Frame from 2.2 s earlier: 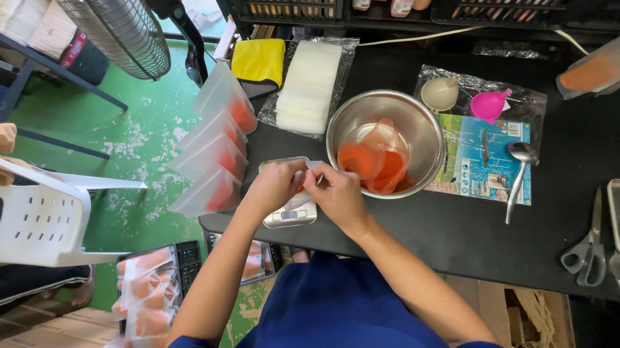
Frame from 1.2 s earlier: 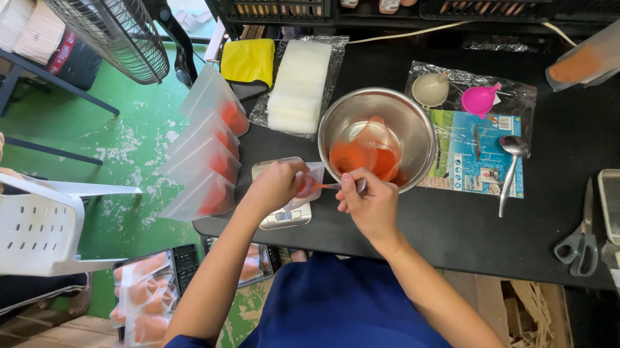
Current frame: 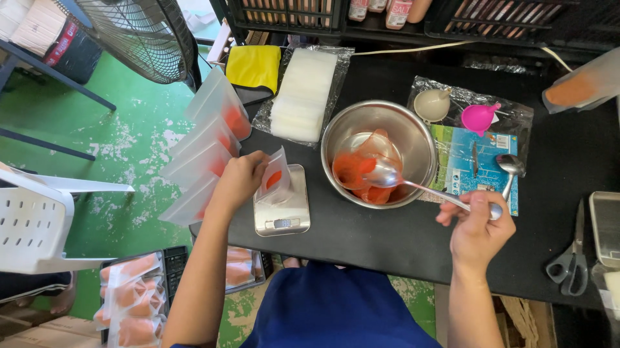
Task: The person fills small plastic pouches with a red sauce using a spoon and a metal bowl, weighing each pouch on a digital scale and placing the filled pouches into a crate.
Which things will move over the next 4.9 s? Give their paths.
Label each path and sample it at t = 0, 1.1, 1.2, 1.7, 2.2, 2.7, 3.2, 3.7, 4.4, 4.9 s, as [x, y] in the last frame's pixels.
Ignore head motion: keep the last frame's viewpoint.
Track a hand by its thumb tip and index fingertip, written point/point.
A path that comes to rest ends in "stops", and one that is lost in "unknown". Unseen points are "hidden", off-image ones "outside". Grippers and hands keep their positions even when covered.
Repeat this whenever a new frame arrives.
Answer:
long metal spoon: [431, 191] [403, 189] [405, 190] [404, 190] [437, 199] [397, 191] [387, 194] [393, 192] [390, 190] [389, 196]
clear pouch with red filling: [274, 178] [272, 179] [272, 179] [272, 179] [270, 177] [306, 175] [295, 172] [265, 175] [265, 175] [284, 188]
left hand: [262, 164]/[267, 164] [241, 177]/[241, 174] [244, 177]/[244, 173] [251, 177]/[251, 176] [250, 169]/[261, 163] [302, 174]/[305, 168] [285, 171]/[287, 163] [242, 170]/[242, 167] [244, 172]/[243, 176] [275, 191]/[274, 195]
right hand: [479, 194]/[468, 203] [419, 193]/[414, 196] [424, 191]/[416, 195] [427, 192]/[418, 195] [485, 207]/[475, 209] [449, 190]/[434, 198] [422, 210]/[412, 211] [409, 185]/[405, 187] [396, 192]/[395, 187] [296, 195]/[276, 151]

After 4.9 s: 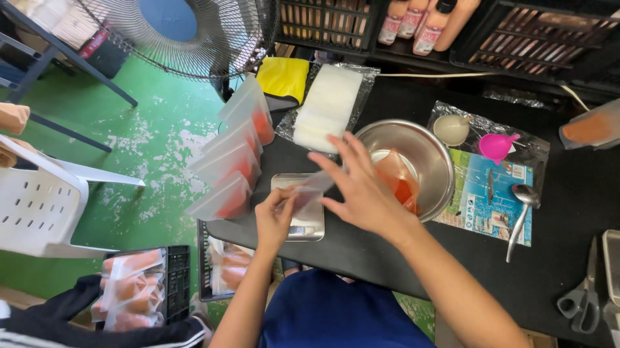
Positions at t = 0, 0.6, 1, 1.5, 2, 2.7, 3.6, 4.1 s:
clear pouch with red filling: [306, 193] [334, 223] [340, 225] [288, 255] [227, 218] [209, 211] [188, 267] hidden
clear pouch with red filling: [223, 198] [223, 198] [223, 198] [223, 198] [223, 198] [189, 190] [175, 259] hidden
bunch of clear pouches with red filling: [235, 135] [235, 135] [235, 135] [235, 135] [235, 147] [237, 140] [260, 128] [175, 224]
left hand: [298, 196]/[297, 199] [332, 212]/[324, 231] [327, 206]/[322, 232] [265, 246]/[278, 249] [214, 213]/[218, 213] [198, 201]/[201, 201] [185, 271]/[191, 281] [162, 238]/[133, 220]
right hand: [321, 200]/[310, 156] [318, 197]/[334, 200] [331, 207]/[344, 212] [321, 250]/[329, 254] [236, 168]/[214, 103] [229, 152]/[234, 142] [264, 114]/[273, 106] [172, 208]/[180, 201]

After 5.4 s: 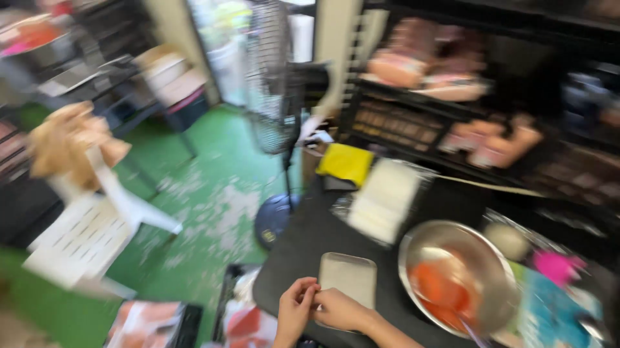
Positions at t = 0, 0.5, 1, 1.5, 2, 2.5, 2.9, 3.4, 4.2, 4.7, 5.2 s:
clear plastic pouch: hidden [393, 197] [386, 202] [390, 197] [394, 197] [439, 240] [403, 247] [380, 253] [417, 292] [423, 298] [416, 297]
left hand: [312, 288]/[317, 282] [384, 205]/[387, 200] [380, 212]/[380, 213] [377, 206]/[376, 207] [388, 201]/[385, 202] [425, 277]/[422, 268] [403, 278]/[409, 279] [376, 264]/[373, 269] [360, 272]/[366, 270] [377, 281]/[376, 272] [364, 268]/[369, 273]
right hand: [308, 313]/[304, 311] outside outside outside [433, 344]/[424, 329] [434, 270]/[419, 272] [396, 263]/[388, 271] [387, 262]/[412, 255] [458, 326]/[457, 285] [456, 331]/[458, 289] [442, 328]/[444, 293]

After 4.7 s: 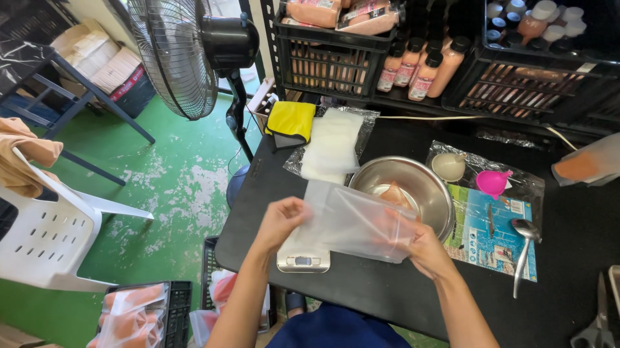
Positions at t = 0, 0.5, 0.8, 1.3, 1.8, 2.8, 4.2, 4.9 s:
long metal spoon: [413, 247] [413, 247] [413, 247] [413, 247] [413, 247] [409, 234] [402, 226] [438, 236]
clear plastic pouch: [356, 222] [350, 223] [339, 249] [296, 255] [327, 235] [318, 247] [318, 253] [296, 247]
red-stained clear funnel: [378, 213] [378, 213] [378, 213] [378, 213] [391, 205] [329, 217] [327, 220] [339, 223]
left hand: [314, 217]/[312, 209] [301, 207]/[306, 211] [326, 254]/[298, 203] [317, 254]/[325, 241] [352, 255]/[329, 200] [344, 250]/[315, 203] [340, 253]/[316, 208] [332, 255]/[320, 210]
right hand: [386, 244]/[388, 209] [373, 244]/[376, 215] [357, 260]/[356, 239] [374, 240]/[377, 223] [405, 232]/[399, 219] [413, 233]/[414, 229] [430, 232]/[422, 228] [475, 245]/[465, 239]

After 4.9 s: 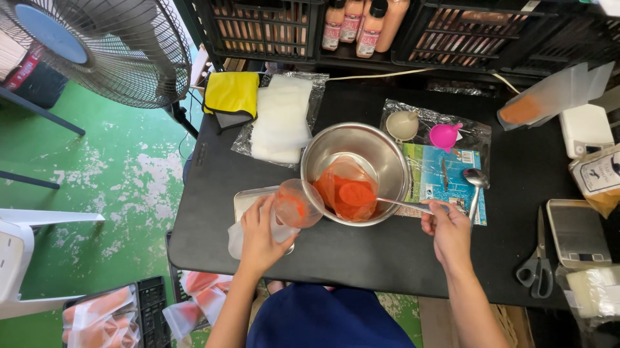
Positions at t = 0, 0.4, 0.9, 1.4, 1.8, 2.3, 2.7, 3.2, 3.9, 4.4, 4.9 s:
long metal spoon: [397, 202] [388, 192] [339, 223] [355, 220] [375, 197] [358, 192] [378, 197] [389, 195] [331, 209] [332, 218] [362, 198]
clear plastic pouch: [254, 237] [278, 222] [294, 223] [288, 222] [263, 230] [265, 234] [260, 223] [242, 228] [282, 214] [279, 213] [262, 226]
red-stained clear funnel: [297, 204] [325, 195] [311, 198] [302, 195] [264, 203] [268, 206] [272, 192] [290, 195] [298, 184] [295, 186] [266, 197]
left hand: [295, 237]/[275, 194] [316, 229]/[302, 182] [330, 225]/[285, 186] [310, 222]/[276, 188] [288, 227]/[237, 192] [288, 224]/[250, 192] [280, 228]/[244, 190] [280, 229]/[260, 187] [306, 213]/[265, 176] [300, 216]/[260, 182] [282, 218]/[240, 190]
right hand: [433, 205]/[423, 201] [433, 186]/[421, 184] [369, 272]/[360, 251] [397, 264]/[390, 249] [382, 199]/[383, 198] [384, 197]/[377, 194] [411, 202]/[403, 199] [429, 198]/[421, 195] [367, 246]/[360, 231] [371, 255]/[361, 241] [366, 205]/[369, 202]

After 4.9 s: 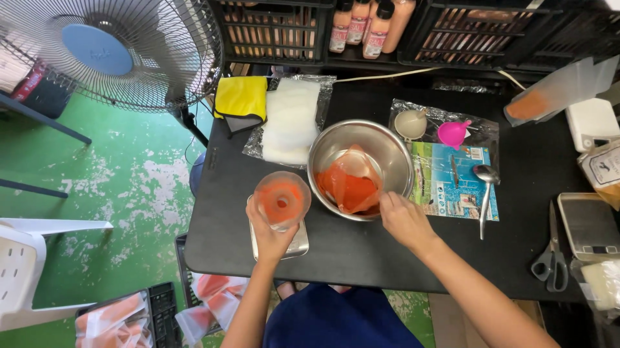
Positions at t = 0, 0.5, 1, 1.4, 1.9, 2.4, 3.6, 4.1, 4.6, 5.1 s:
long metal spoon: [376, 196] [367, 200] [386, 196] [396, 195] [377, 194] [344, 226] [378, 200] [399, 205] [389, 177] [307, 193]
clear plastic pouch: [279, 226] [278, 227] [272, 223] [259, 232] [296, 224] [296, 230] [266, 216] [267, 213] [273, 225] [256, 220]
red-stained clear funnel: [282, 198] [280, 199] [279, 196] [292, 199] [328, 194] [310, 202] [263, 187] [267, 184] [275, 202] [268, 197]
left hand: [298, 219]/[257, 192] [299, 220]/[255, 191] [289, 221]/[254, 191] [288, 235]/[264, 194] [316, 234]/[298, 187] [318, 225]/[285, 191] [286, 209]/[248, 185] [288, 207]/[251, 184] [298, 227]/[239, 184] [285, 224]/[243, 176]
right hand: [380, 203]/[383, 200] [392, 198]/[384, 199] [421, 196]/[413, 193] [435, 193]/[428, 190] [419, 190]/[404, 192] [380, 265]/[372, 247] [409, 205]/[401, 202] [441, 211]/[432, 206] [439, 169]/[428, 168] [339, 189]/[328, 186]

